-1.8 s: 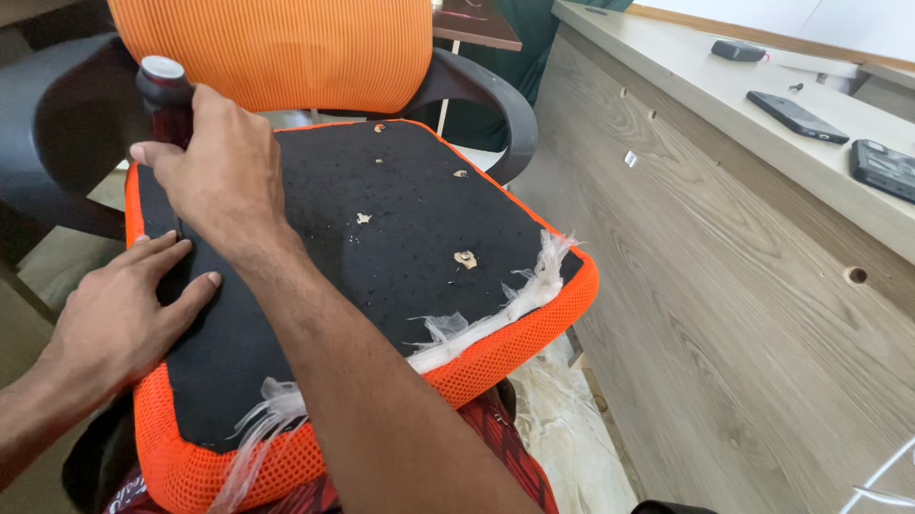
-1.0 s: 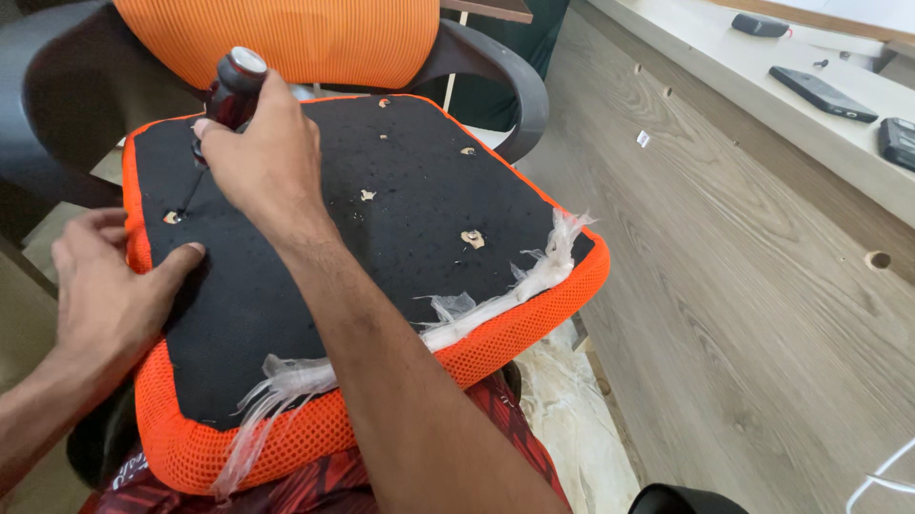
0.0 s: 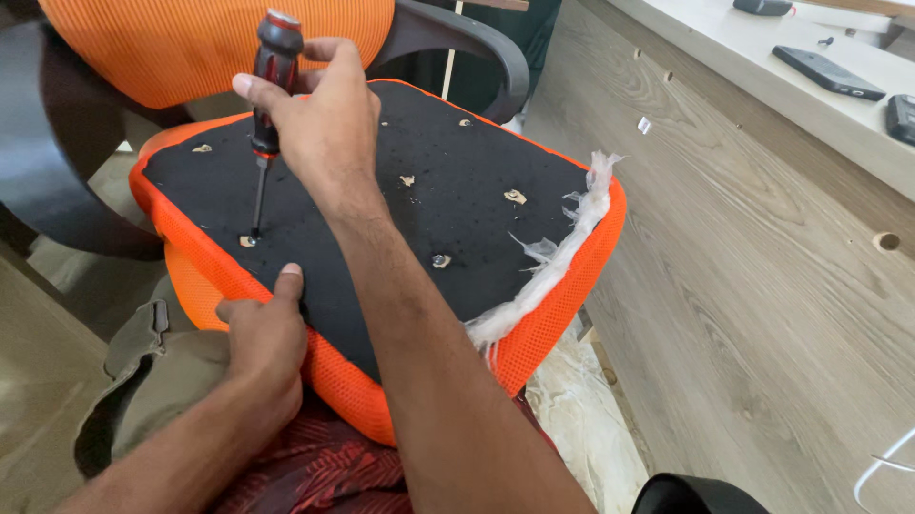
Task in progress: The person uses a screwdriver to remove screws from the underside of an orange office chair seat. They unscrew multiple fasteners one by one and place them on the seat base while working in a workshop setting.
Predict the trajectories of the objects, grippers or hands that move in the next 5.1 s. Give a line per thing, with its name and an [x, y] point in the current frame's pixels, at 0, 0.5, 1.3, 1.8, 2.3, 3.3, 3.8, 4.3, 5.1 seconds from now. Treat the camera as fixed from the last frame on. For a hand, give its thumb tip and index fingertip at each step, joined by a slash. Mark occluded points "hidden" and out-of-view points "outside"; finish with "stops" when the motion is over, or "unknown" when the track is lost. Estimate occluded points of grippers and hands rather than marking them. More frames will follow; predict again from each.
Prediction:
red and black screwdriver: [267, 121] [298, 124] [342, 132] [354, 146] [354, 162] [320, 119] [314, 125] [299, 121] [316, 119]
orange seat cushion with black underside: [386, 231] [397, 220] [391, 210] [390, 213] [385, 215] [392, 210] stops
small black screw: [253, 236] [282, 238] [281, 232] [280, 232] [274, 232] [282, 230] stops
left hand: [292, 273]/[248, 303] [314, 315]/[280, 341] [288, 278]/[283, 215] [284, 280]/[280, 231] [284, 281]/[274, 226] [292, 275]/[276, 209] [290, 281]/[281, 222] stops
right hand: [239, 78]/[297, 55] [264, 120]/[302, 86] [315, 117]/[357, 100] [330, 144]/[361, 129] [332, 152]/[363, 145] [290, 96]/[319, 82] [278, 121]/[313, 111] [272, 116]/[305, 72] [286, 125]/[320, 93]

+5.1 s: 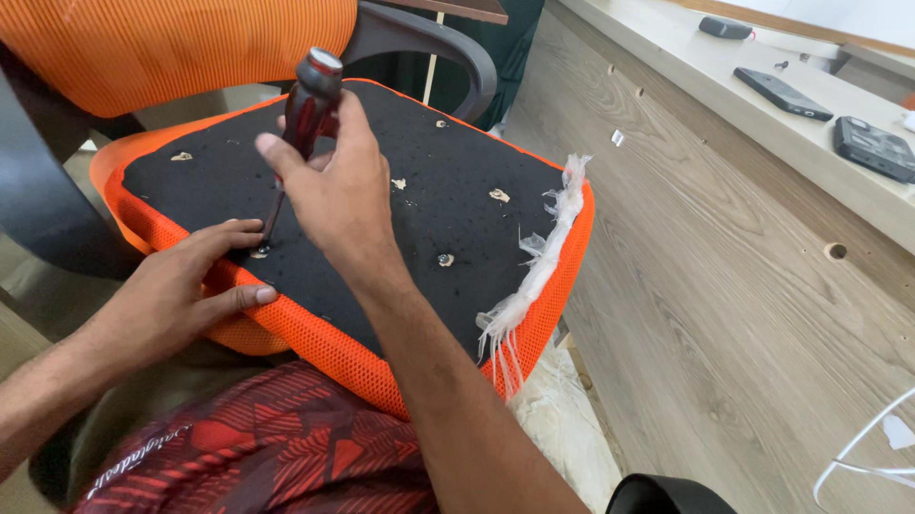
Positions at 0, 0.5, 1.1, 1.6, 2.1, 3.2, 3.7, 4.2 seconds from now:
right hand: [267, 143]/[302, 112] [248, 149]/[275, 121] [247, 147]/[288, 108] [259, 150]/[287, 125] [272, 142]/[306, 107] [271, 136]/[308, 109] [278, 139]/[306, 97] [277, 142]/[322, 103]

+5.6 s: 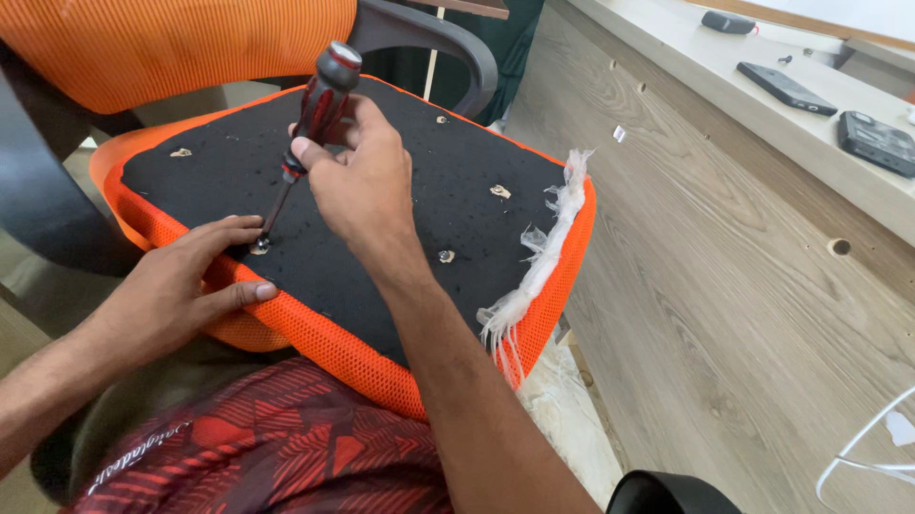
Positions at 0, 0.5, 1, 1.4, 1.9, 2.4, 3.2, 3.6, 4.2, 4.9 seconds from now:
red and black screwdriver: [309, 133] [310, 135] [302, 130] [303, 127] [305, 124] [271, 114] [266, 113] stops
left hand: [268, 291]/[257, 231] [269, 291]/[258, 232] [270, 291]/[257, 234] [269, 291]/[256, 232] [270, 254]/[254, 228] [274, 253]/[271, 234] [255, 273]/[260, 233] stops
right hand: [286, 130]/[314, 94] [279, 144]/[314, 122] [281, 129]/[308, 86] [283, 128]/[309, 88] [272, 128]/[316, 122] [252, 74]/[276, 57] [238, 91]/[267, 63] [241, 106]/[277, 61] [225, 122]/[259, 94] [226, 123]/[263, 86]

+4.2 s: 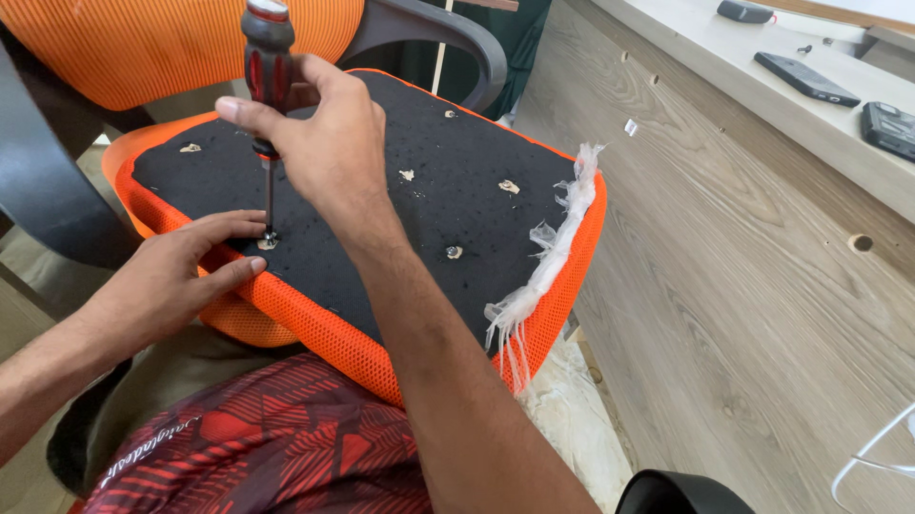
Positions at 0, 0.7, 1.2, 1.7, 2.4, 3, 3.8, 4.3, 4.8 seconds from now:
red and black screwdriver: [267, 104] [265, 105] [261, 104] [271, 103] [277, 102] [286, 105] [291, 107] [278, 105] [290, 105]
right hand: [232, 111]/[266, 83] [233, 112]/[269, 75] [235, 103]/[254, 52] [232, 99]/[274, 67] [236, 98]/[274, 62] [260, 89]/[282, 52] [255, 104]/[290, 77] [246, 103]/[277, 67] [255, 97]/[293, 58]

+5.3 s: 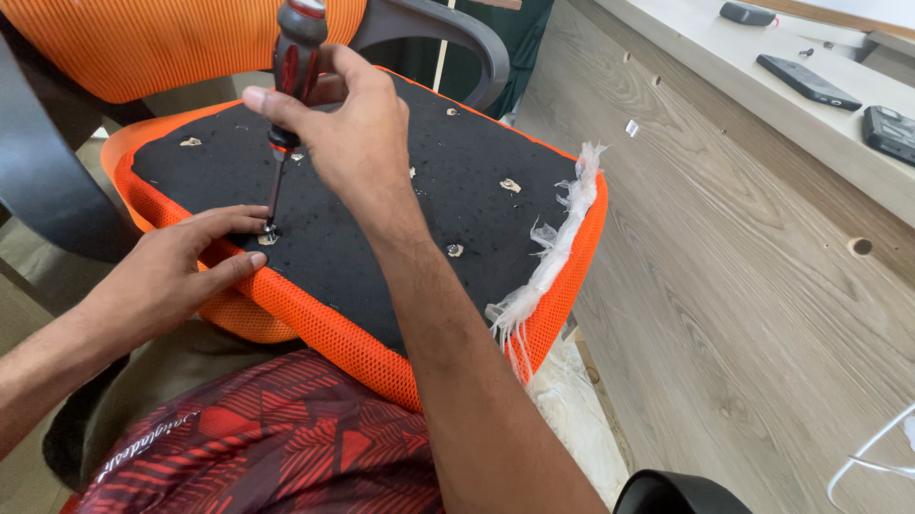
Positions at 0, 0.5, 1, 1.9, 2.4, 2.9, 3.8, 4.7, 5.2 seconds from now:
red and black screwdriver: [290, 103] [298, 102] [293, 100] [317, 108] [299, 102] [306, 103] [282, 93] [282, 90] [291, 97]
right hand: [258, 106]/[293, 76] [274, 91]/[297, 52] [267, 111]/[296, 75] [287, 91]/[315, 50] [273, 96]/[299, 65] [266, 94]/[301, 64] [262, 82]/[293, 32] [253, 89]/[292, 50] [254, 93]/[287, 60]

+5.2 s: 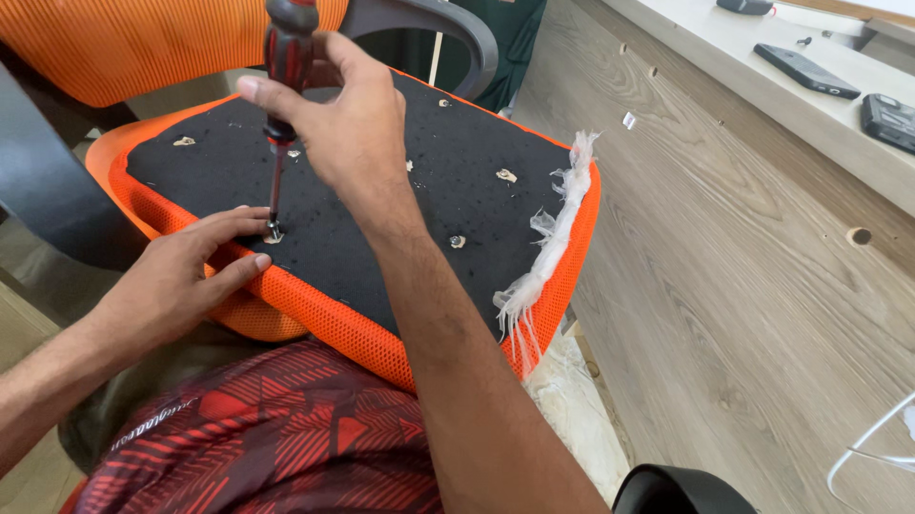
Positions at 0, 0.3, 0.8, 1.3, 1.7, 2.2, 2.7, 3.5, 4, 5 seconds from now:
left hand: [262, 262]/[265, 228] [262, 262]/[265, 228] [261, 263]/[265, 230] [260, 261]/[264, 227] [261, 262]/[262, 227] [260, 262]/[264, 229] [263, 262]/[264, 228] [275, 239]/[262, 221] [273, 238]/[263, 221] [281, 241]/[262, 224]
right hand: [246, 89]/[280, 56] [254, 89]/[282, 63] [266, 81]/[287, 42] [255, 89]/[291, 55] [259, 88]/[291, 69] [253, 78]/[287, 31] [263, 83]/[297, 46] [258, 96]/[287, 57] [257, 79]/[283, 30] [258, 100]/[290, 69]

